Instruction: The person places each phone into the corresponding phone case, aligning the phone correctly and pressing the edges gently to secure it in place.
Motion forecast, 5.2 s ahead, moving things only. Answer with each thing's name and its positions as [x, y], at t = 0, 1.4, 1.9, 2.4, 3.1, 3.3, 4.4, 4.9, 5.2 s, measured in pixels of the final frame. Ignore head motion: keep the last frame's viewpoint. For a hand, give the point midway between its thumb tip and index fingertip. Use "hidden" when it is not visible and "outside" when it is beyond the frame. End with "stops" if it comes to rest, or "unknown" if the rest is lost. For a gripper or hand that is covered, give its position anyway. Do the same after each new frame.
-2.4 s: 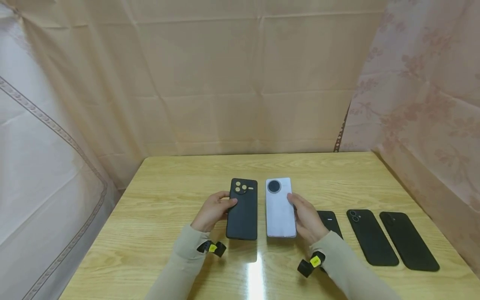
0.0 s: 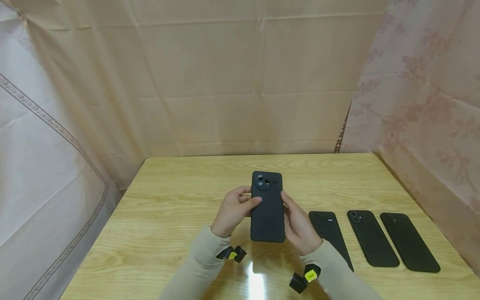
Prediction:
black phone case with round camera cutout: [267, 207] [267, 208] [266, 209] [265, 210] [267, 208] [269, 206] [273, 199] stops
left hand: [261, 194] [257, 192] [252, 179] [253, 180] [254, 182] [254, 185] [263, 225] stops

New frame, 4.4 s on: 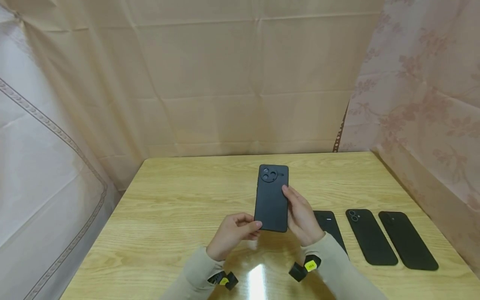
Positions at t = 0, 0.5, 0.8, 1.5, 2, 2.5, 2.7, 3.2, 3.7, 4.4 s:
black phone case with round camera cutout: [271, 198] [271, 198] [271, 197] [271, 194] [267, 193] [263, 193] [262, 194] [264, 199] [262, 195] [266, 189]
left hand: [262, 225] [260, 225] [261, 223] [263, 217] [250, 206] [240, 198] [239, 198] [240, 197] [238, 191] [240, 196]
right hand: [282, 184] [281, 184] [282, 183] [284, 182] [285, 182] [283, 186] [284, 186] [288, 185] [287, 189] [292, 183]

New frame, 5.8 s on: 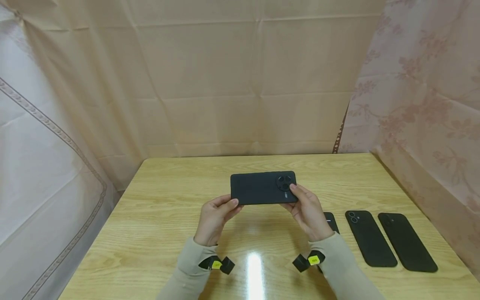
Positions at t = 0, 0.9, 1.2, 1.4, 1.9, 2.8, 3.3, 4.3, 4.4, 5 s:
right hand: [288, 183] [288, 183] [288, 182] [288, 183] [288, 184] [284, 193] [283, 194] [284, 200] stops

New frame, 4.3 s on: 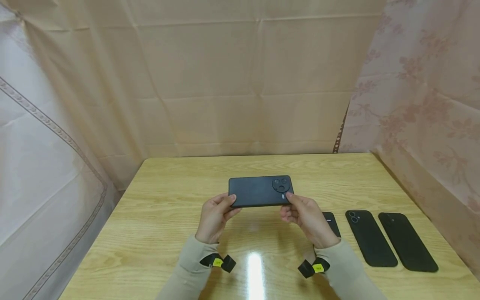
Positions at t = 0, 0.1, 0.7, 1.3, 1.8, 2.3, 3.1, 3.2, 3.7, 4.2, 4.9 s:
black phone case with round camera cutout: [261, 192] [261, 192] [260, 191] [262, 190] [262, 200] [266, 216] [269, 220] [267, 219] [270, 223] [271, 230] [271, 238]
left hand: [237, 196] [237, 196] [237, 196] [240, 198] [244, 202] [252, 206] [259, 209] [258, 208] [259, 214] [260, 223] [259, 233]
right hand: [284, 200] [285, 200] [285, 200] [284, 191] [285, 188] [285, 196] [281, 196] [280, 196] [281, 204] [279, 214] [278, 223]

